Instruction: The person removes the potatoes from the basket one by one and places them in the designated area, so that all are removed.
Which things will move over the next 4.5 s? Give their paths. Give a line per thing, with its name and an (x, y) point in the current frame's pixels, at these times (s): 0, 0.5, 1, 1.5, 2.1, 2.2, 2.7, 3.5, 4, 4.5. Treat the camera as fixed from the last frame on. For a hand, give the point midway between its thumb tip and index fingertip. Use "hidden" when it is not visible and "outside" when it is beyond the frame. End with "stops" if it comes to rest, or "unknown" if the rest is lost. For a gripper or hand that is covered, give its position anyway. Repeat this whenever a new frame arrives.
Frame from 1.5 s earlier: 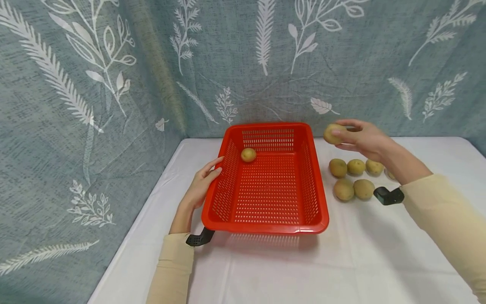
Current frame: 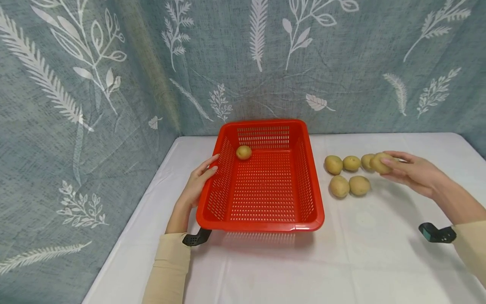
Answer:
oval yellow-brown potato: (382, 163) (382, 175) (382, 183) (382, 185) (382, 185) (382, 186) (380, 182) stops
right hand: (367, 156) (372, 168) (368, 175) (366, 178) (367, 175) (368, 175) (379, 172) (391, 164) (394, 152) (382, 142)

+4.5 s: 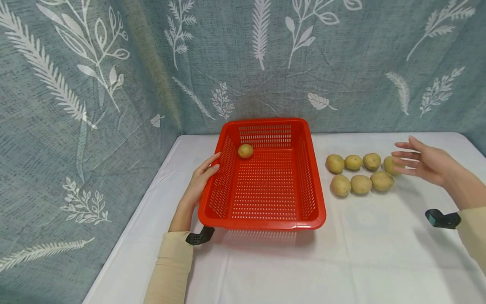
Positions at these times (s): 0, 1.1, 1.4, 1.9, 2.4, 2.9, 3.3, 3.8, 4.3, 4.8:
right hand: (385, 141) (337, 119) (326, 116) (306, 112) (284, 112) (263, 117) (256, 124) (249, 134) (244, 137) (252, 138)

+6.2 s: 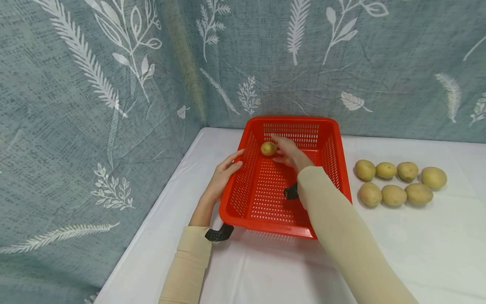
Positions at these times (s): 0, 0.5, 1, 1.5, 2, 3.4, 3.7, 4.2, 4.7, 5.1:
round yellow potato: (268, 149) (268, 149) (267, 149) (268, 150) (268, 150) (270, 145) (271, 142) (275, 138) (280, 129) (283, 125)
right hand: (262, 136) (258, 141) (257, 142) (257, 145) (255, 147) (258, 143) (259, 137) (265, 133) (267, 126) (271, 120)

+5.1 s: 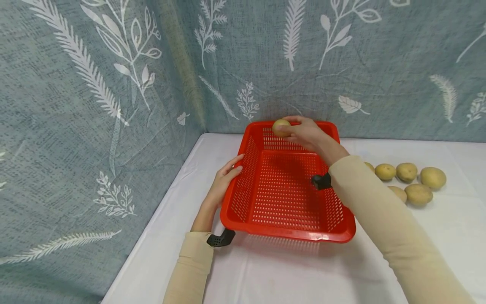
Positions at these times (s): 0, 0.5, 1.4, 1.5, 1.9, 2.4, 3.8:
round yellow potato: (282, 128) (293, 127) (318, 125) (323, 127) (349, 131) (383, 141) (450, 194)
right hand: (270, 124) (281, 123) (305, 121) (310, 121) (334, 126) (365, 135) (433, 186)

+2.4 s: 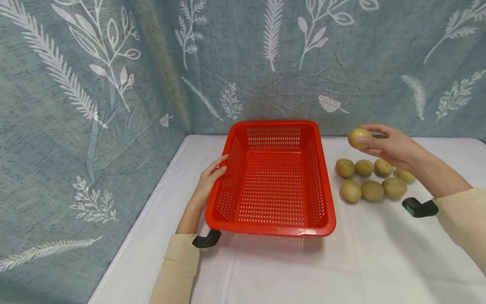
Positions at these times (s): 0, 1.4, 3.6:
round yellow potato: (360, 139) (422, 187) hidden
right hand: (343, 133) (407, 180) unknown

